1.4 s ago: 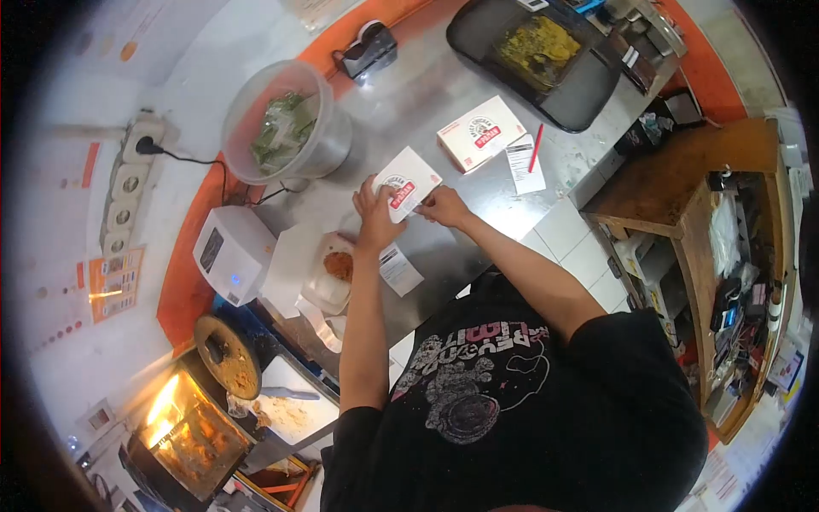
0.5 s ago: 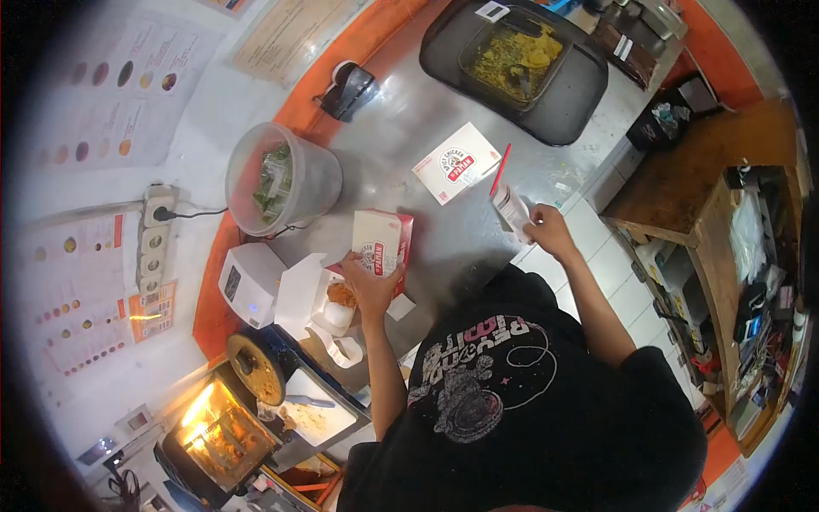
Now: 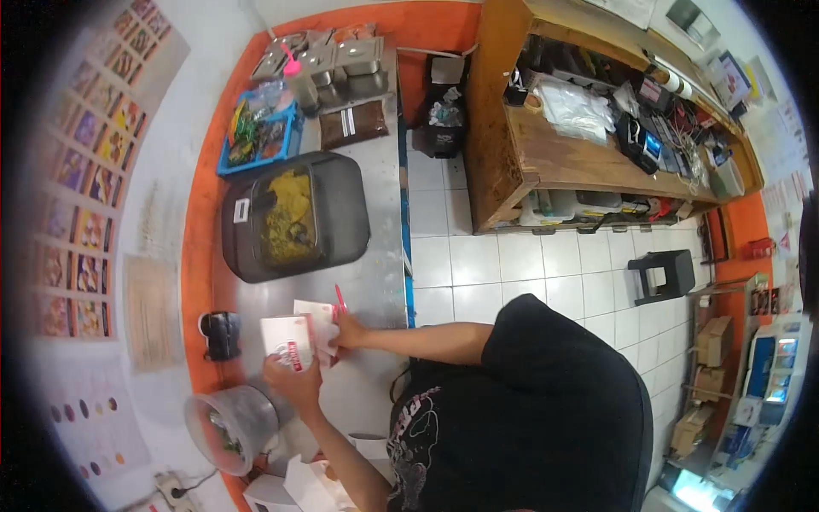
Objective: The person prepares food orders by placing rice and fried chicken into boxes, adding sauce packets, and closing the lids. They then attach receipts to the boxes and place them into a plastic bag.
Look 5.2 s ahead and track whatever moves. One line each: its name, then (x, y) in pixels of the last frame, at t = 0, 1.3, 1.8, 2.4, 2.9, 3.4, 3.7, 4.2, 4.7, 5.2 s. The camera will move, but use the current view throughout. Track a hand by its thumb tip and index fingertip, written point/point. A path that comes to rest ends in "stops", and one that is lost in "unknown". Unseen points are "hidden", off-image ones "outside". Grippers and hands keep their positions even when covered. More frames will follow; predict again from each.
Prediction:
white and red takeaway box: (287, 343) (304, 344) stops
white and red takeaway box with rice and chicken: (326, 481) (339, 474) (342, 449) stops
left hand: (309, 360)/(274, 361) (354, 497)/(353, 496) (352, 478)/(350, 476) (408, 448)/(415, 453) (414, 400)/(422, 404) (412, 398)/(418, 402) (411, 404)/(417, 408) (410, 408)/(414, 412) (419, 408)/(423, 411) (437, 416)/(440, 412)
right hand: (328, 346)/(326, 324) (362, 434)/(360, 426) (358, 429)/(355, 419) (297, 157)/(297, 154) (275, 128)/(275, 127) (260, 119)/(261, 116) (254, 128)/(251, 125) (230, 132)/(233, 130) (245, 122)/(242, 124) (231, 154)/(235, 155)

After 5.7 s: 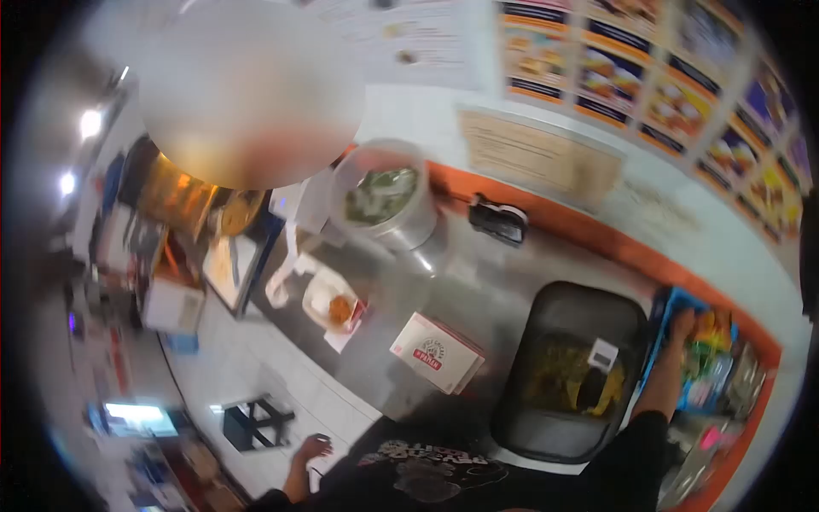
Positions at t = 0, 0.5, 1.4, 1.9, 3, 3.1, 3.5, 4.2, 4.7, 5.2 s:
red pen: hidden hidden hidden hidden (430, 393) (410, 385) (333, 349) (337, 350) (334, 356) (351, 347)
small dark sauce packet: hidden (502, 298) (353, 313) stops
small clear packet of green leaves: hidden hidden (424, 177) (403, 201) (337, 292) stops
left hand: (329, 441)/(330, 438) (333, 433)/(332, 430) (269, 324)/(273, 318) (278, 307)/(284, 301) (309, 348)/(321, 343) (312, 348)/(323, 343) (312, 349)/(322, 346) (311, 349)/(319, 347) (309, 348)/(316, 346) (297, 325)/(304, 320)
right hand: (678, 305)/(683, 305) (479, 306)/(481, 302) (391, 182)/(394, 178) (363, 192)/(374, 198) (418, 398)/(425, 393) (386, 383)/(394, 384) (322, 343)/(325, 341) (325, 343)/(328, 342) (322, 349)/(325, 348) (342, 350)/(346, 337)

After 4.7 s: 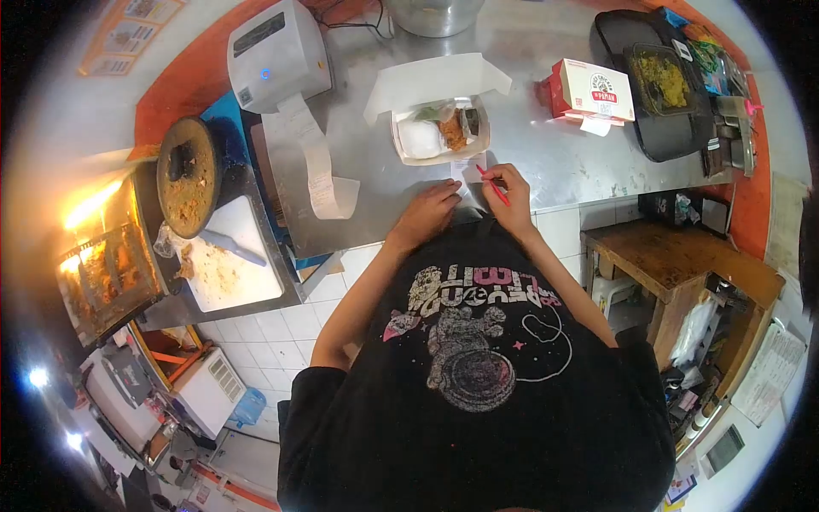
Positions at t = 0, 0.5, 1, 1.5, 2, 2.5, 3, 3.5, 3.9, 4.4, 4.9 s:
red pen: (493, 184) (505, 156) (501, 119) stops
long printed receipt strip: (316, 159) (316, 159) (316, 159) (316, 159) (316, 159) (316, 159) (316, 159) (316, 159) (313, 143) (319, 156) (315, 154)
left hand: (450, 210)/(457, 198) (436, 181)/(442, 164) (414, 148)/(405, 120) (417, 151)/(398, 118) (421, 165)/(400, 122) (415, 175)/(404, 133) (413, 168)/(414, 139) (441, 151)/(435, 123) (318, 126)/(280, 122) (303, 147)/(281, 136) (302, 148)/(295, 138)
right hand: (486, 181)/(489, 177) (509, 161)/(508, 139) (485, 136)/(471, 96) (472, 135)/(478, 107) (475, 137)/(479, 109) (473, 165)/(479, 117) (475, 158)/(464, 124) (483, 155)/(466, 138) (473, 146)/(466, 132) (321, 144)/(325, 135) (313, 146)/(312, 139)

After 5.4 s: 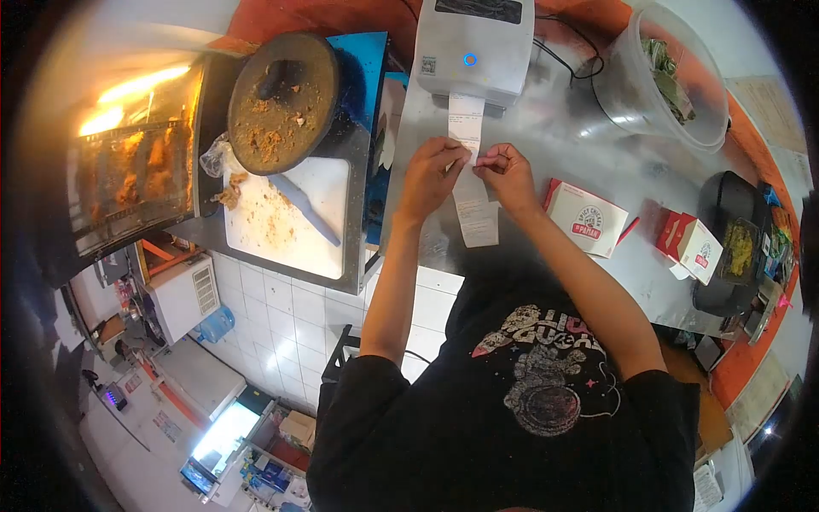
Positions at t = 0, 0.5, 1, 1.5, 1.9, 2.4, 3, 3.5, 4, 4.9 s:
white and red takeaway box with rice and chicken: (586, 218) (586, 218) (586, 218) (586, 218) (585, 225) (579, 211) (582, 211) (584, 211) (575, 209) (573, 198)
white paper receipt: (578, 260) (578, 260) (578, 260) (578, 260) (578, 260) (578, 260) (578, 260) (594, 268) (612, 230) (619, 242)
left hand: (467, 165)/(467, 154) (462, 165)/(463, 156) (465, 163)/(464, 154) (462, 165)/(443, 149) (575, 260)/(600, 229) (578, 245)/(597, 227) (581, 248)/(597, 230) (582, 247)/(596, 224) (582, 252)/(608, 203) (572, 239)/(585, 192)
right hand: (476, 167)/(485, 154) (471, 169)/(479, 162) (472, 171)/(477, 162) (507, 208)/(504, 199) (607, 264)/(600, 263) (584, 239)/(579, 252) (599, 251)/(600, 258) (602, 270)/(600, 275) (612, 249)/(617, 239) (621, 260)/(620, 255)

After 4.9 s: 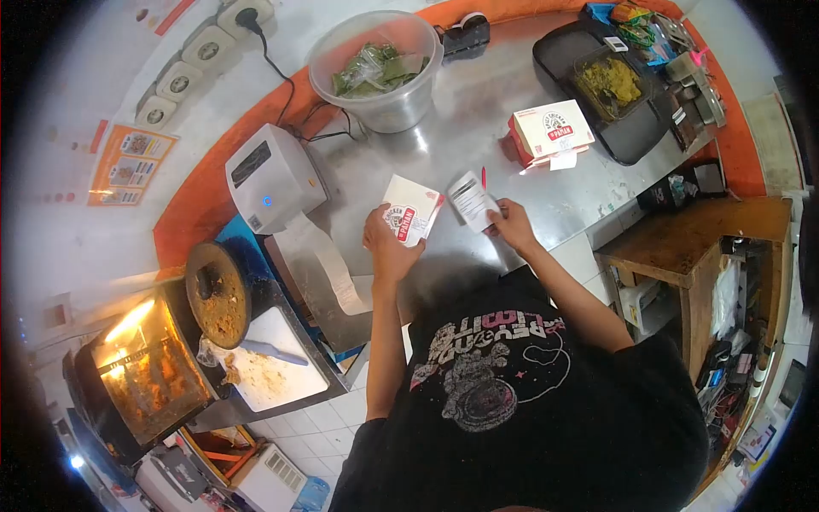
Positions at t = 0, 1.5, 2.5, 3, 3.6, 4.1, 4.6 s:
white and red takeaway box: (553, 131) (586, 155) (687, 291) (705, 354) (717, 337) stops
white and red takeaway box with rice and chicken: (409, 211) (538, 130) (693, 243) (718, 328) (712, 335) (716, 273) (715, 293)
white paper receipt: (473, 202) hidden hidden (713, 339) (720, 328) (727, 317) (710, 318)
left hand: (420, 240)/(387, 205) (529, 118)/(531, 131) (699, 232)/(686, 230) (721, 323)/(714, 315) (713, 327)/(708, 314) (723, 263)/(720, 254) (713, 290)/(714, 282)
right hand: (489, 211)/(489, 209) (611, 137)/(592, 141) (708, 292)/(699, 283) (716, 364)/(713, 356) (718, 341)/(708, 335) (720, 308)/(718, 304) (696, 314)/(691, 315)

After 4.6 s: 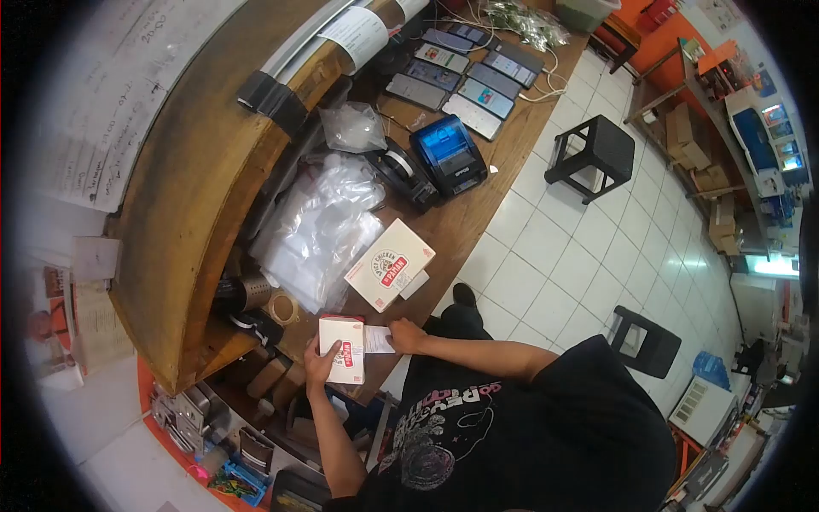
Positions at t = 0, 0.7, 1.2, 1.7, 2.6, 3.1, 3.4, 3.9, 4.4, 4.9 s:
white order ticket with QR code: (357, 35) (357, 35) (363, 46) (378, 49) (355, 34) stops
clear plastic bag: (317, 230) (317, 230) (317, 230) (317, 230) (326, 224) (323, 228) (300, 246) (255, 304) (267, 288) (313, 363)
left hand: (340, 346)/(326, 330) (383, 399)/(396, 403) (510, 379)/(511, 378) (398, 334)/(400, 325) (326, 268)/(319, 264) (290, 244)/(289, 249) (250, 262)/(250, 263) (232, 344)/(221, 359) (255, 361)/(227, 354) (309, 445)/(221, 409)
right hand: (388, 336)/(394, 335) (440, 134)/(445, 133) (405, 60)/(402, 37) (430, 74)/(420, 58) (524, 153)/(519, 148) (483, 186)/(477, 180) (372, 255)/(366, 245) (330, 293)/(322, 268) (367, 210)/(291, 276) (335, 256)/(303, 265)

